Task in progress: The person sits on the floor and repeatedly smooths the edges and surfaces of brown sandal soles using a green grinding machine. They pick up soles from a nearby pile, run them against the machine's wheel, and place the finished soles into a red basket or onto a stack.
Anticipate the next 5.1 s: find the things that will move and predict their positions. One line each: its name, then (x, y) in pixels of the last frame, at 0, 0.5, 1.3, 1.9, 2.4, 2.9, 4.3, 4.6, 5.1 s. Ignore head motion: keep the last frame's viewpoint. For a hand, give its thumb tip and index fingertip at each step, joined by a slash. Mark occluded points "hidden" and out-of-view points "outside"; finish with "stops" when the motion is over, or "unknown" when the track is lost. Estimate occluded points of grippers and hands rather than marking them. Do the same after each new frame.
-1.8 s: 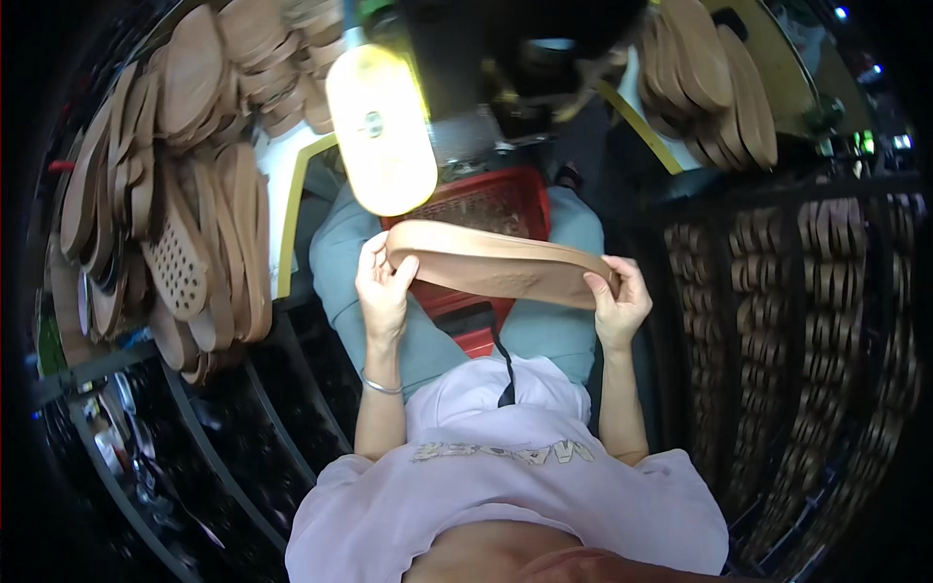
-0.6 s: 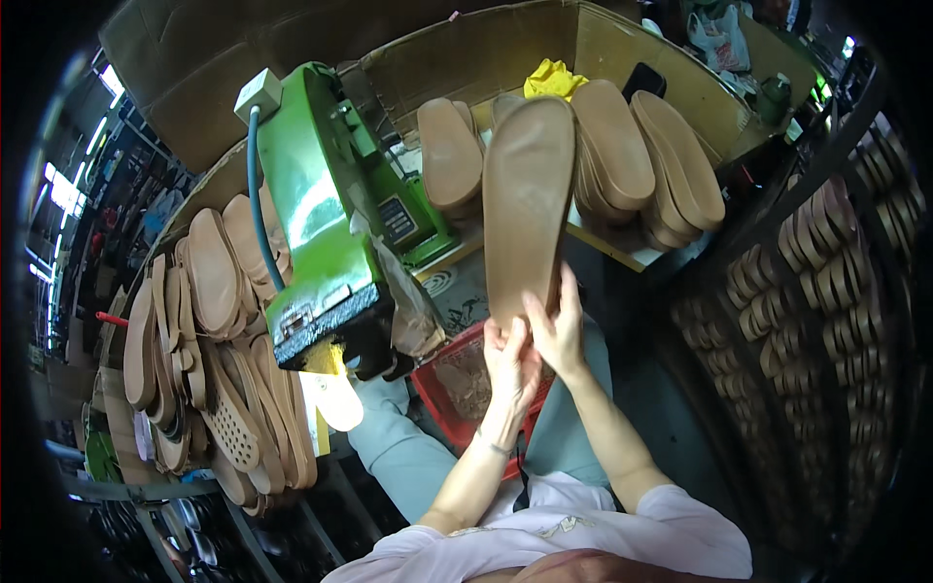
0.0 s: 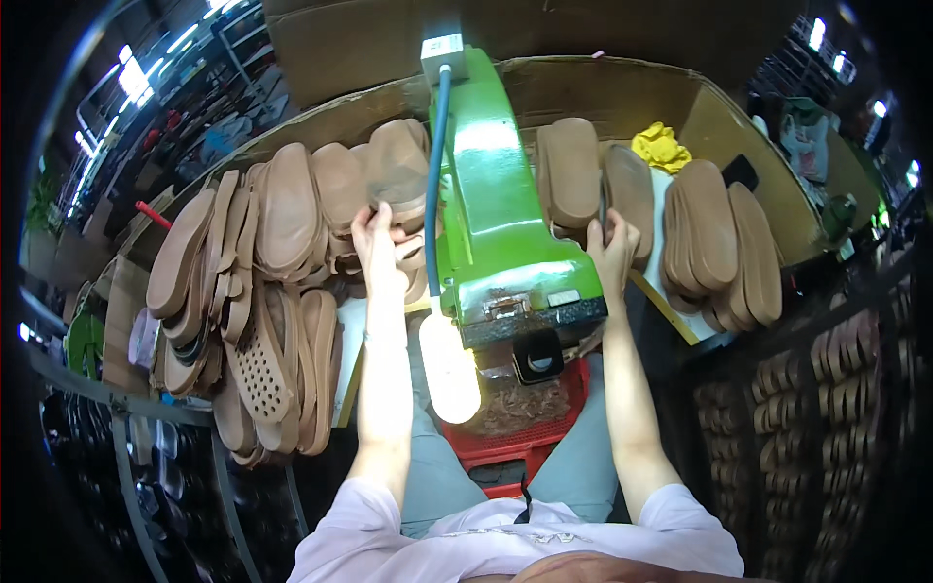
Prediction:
brown sandal sole with grey smudges: (397, 169) (350, 234) (517, 438) (546, 439) (584, 421) (567, 398) (539, 433) (559, 439) (562, 406)
left hand: (386, 209)/(377, 209) (321, 270)/(288, 263) (499, 427)/(490, 399) (523, 394)/(523, 385) (516, 408)/(517, 399) (508, 413)/(508, 384) (535, 394)/(532, 378) (520, 408)/(517, 394) (497, 407)/(490, 386)
right hand: (596, 227)/(610, 214) (569, 372)/(575, 362) (552, 460)/(554, 431) (563, 517)/(568, 491) (674, 448)/(690, 414) (678, 331)/(680, 309) (552, 429)/(568, 398) (586, 500)/(593, 481) (661, 366)/(666, 349)

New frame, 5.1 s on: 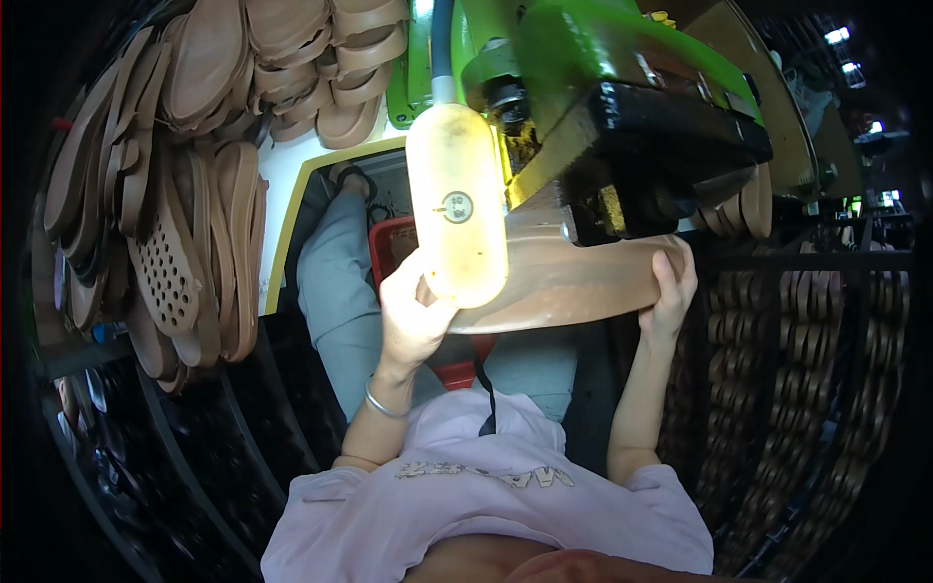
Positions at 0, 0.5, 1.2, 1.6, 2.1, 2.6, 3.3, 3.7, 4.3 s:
brown sandal sole with grey smudges: (547, 283) (443, 304) (487, 307) (533, 279) (447, 298) (492, 293) (395, 324) (450, 318) (552, 276)
left hand: (471, 279)/(462, 251) (343, 314)/(341, 290) (429, 329)/(412, 314) (461, 260)/(465, 233) (367, 270)/(353, 281) (417, 286)/(413, 259) (320, 362)/(315, 336) (369, 366)/(365, 341) (468, 287)/(465, 258)
right hand: (657, 254)/(660, 238) (563, 248)/(559, 225) (580, 242)/(591, 209) (658, 229)/(642, 221) (567, 256)/(556, 249) (612, 248)/(603, 230) (485, 277)/(480, 249) (579, 263)/(573, 244) (680, 249)/(668, 248)

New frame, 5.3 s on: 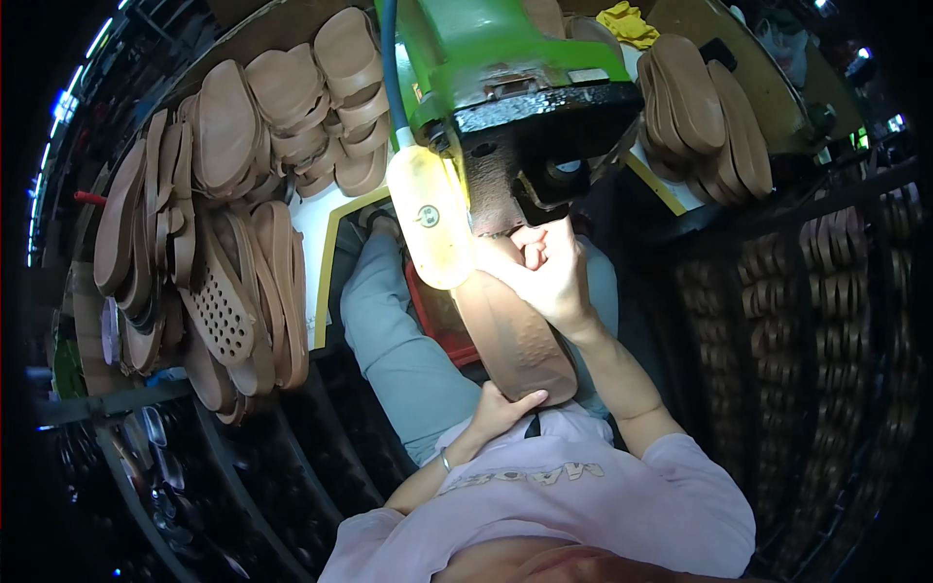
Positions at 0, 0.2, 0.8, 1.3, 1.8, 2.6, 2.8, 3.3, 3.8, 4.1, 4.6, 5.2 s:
brown sandal sole with grey smudges: (510, 324) (549, 336) (681, 48) (627, 71) (604, 66) (622, 68) (622, 68) (622, 68) (622, 68) (622, 68) hidden hidden
brown sandal sole: (348, 51) (348, 51) hidden hidden hidden (326, 70) (323, 90) (433, 341) (540, 343) (550, 341) (524, 341) (536, 333)
left hand: (543, 392)/(541, 383) (544, 402)/(540, 394) (501, 301)/(501, 295) (476, 302)/(478, 299) (316, 226)/(319, 220) (311, 132)/(324, 128) (316, 152)/(312, 147) (368, 420)/(358, 368) (459, 303)/(446, 271) (477, 301)/(472, 276) (514, 312)/(509, 286) (507, 278)/(505, 266)
right hand: (485, 265)/(527, 243) (544, 288)/(548, 245) (718, 113)/(720, 102) outside (608, 53)/(616, 42) (562, 300)/(559, 279) (547, 317)/(542, 299) (535, 324)/(522, 299) (590, 369)/(584, 351) (586, 385)/(582, 360) (542, 417)/(534, 396) (575, 429)/(569, 406)

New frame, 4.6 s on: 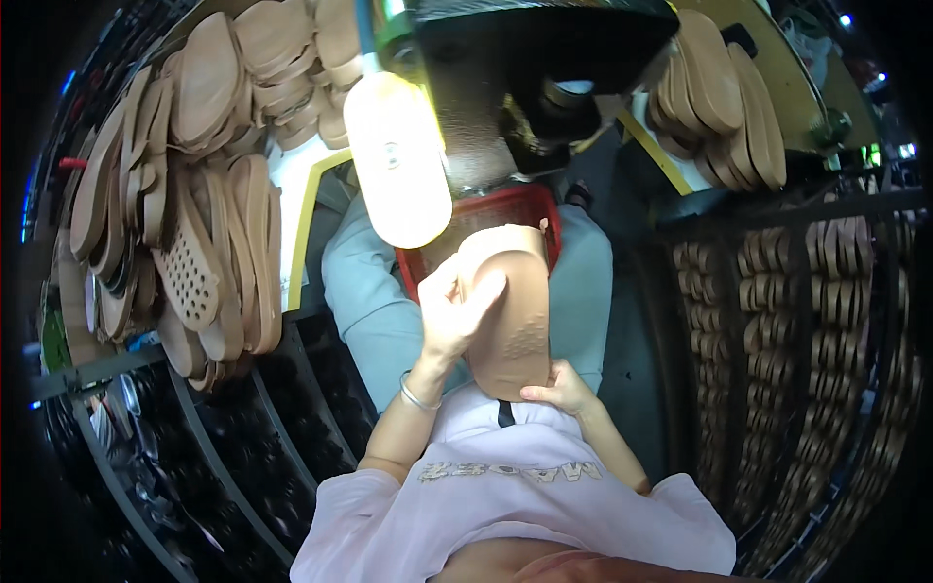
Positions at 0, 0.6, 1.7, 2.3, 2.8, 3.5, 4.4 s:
brown sandal sole: (507, 313) (525, 307) (514, 252) (446, 298) (503, 305) (573, 282) (530, 265)
left hand: (499, 280)/(494, 251) (493, 241)/(491, 229) (421, 277)/(416, 241) (358, 350)/(358, 320) (508, 253)/(504, 223) (501, 262)/(482, 220) (490, 263)/(478, 240)
right hand: (522, 393)/(515, 371) (556, 409)/(551, 385) (647, 175)/(647, 156) (549, 212)/(550, 177) (530, 211)/(542, 181) (648, 341)/(654, 318) (583, 275)/(578, 252)

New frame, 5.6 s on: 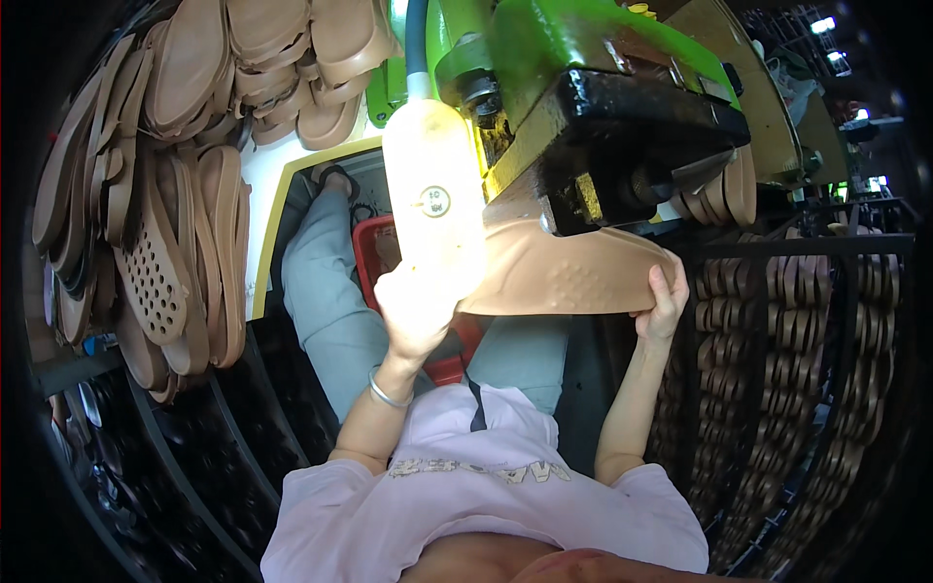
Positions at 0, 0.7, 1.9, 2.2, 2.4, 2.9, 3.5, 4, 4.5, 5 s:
brown sandal sole: (551, 273) (446, 294) (493, 318) (490, 342) (496, 333) (643, 219) (610, 56) (606, 40) hidden hidden
brown sandal sole: (350, 35) (350, 35) (350, 35) (350, 35) (350, 35) (350, 35) (348, 7) (321, 83) (403, 354) (512, 326)
left hand: (458, 273)/(452, 253) (337, 310)/(335, 281) (490, 307)/(473, 268) (465, 326)/(441, 296) (467, 336)/(444, 301) (481, 283)/(482, 269) (317, 71)/(311, 69) (286, 181)/(267, 166) (378, 313)/(326, 280) (513, 254)/(506, 233)
right hand: (655, 266)/(653, 250) (571, 233)/(571, 211) (534, 246)/(558, 218) (474, 265)/(511, 236) (487, 288)/(506, 240) (687, 284)/(680, 266) (610, 114)/(577, 105) (566, 161)/(545, 147) (501, 334)/(480, 289) (489, 402)/(486, 363)

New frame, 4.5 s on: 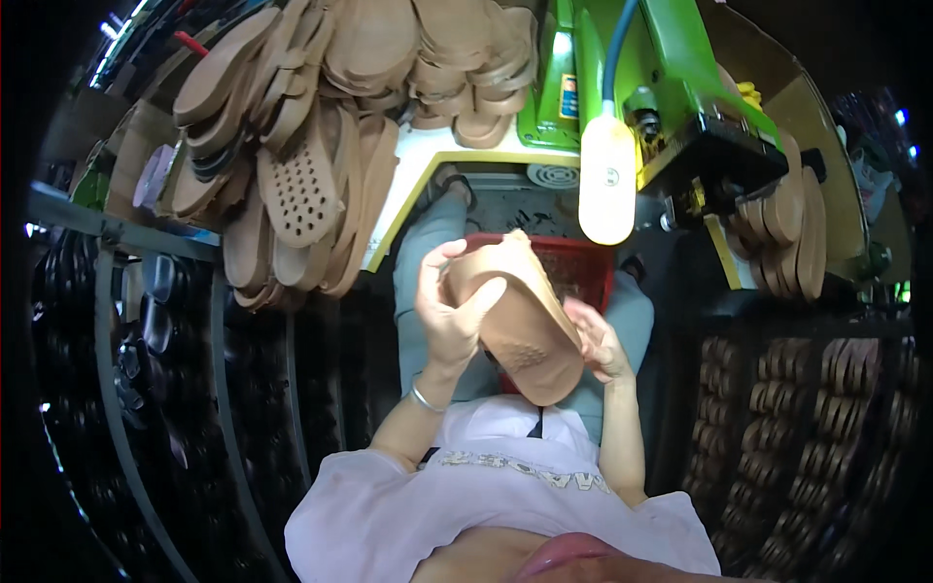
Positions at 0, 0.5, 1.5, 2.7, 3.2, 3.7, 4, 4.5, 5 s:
brown sandal sole: (518, 318) (605, 326) (626, 283) (597, 310) (608, 326) (646, 294) (575, 286) (529, 269) (566, 316)
left hand: (502, 284)/(464, 245) (617, 271)/(614, 254) (547, 278)/(549, 255) (596, 277)/(598, 250) (570, 295)/(564, 263) (578, 279)/(578, 253) (518, 263)/(516, 238) (416, 293)/(408, 280) (540, 387)/(538, 355)
right hand: (585, 349)/(574, 309) (554, 410)/(560, 376) (723, 297)/(726, 285) (607, 289)/(627, 263) (630, 414)/(637, 396) (739, 293)/(742, 276) (717, 281)/(720, 261) (602, 272)/(610, 246) (578, 266)/(617, 257)

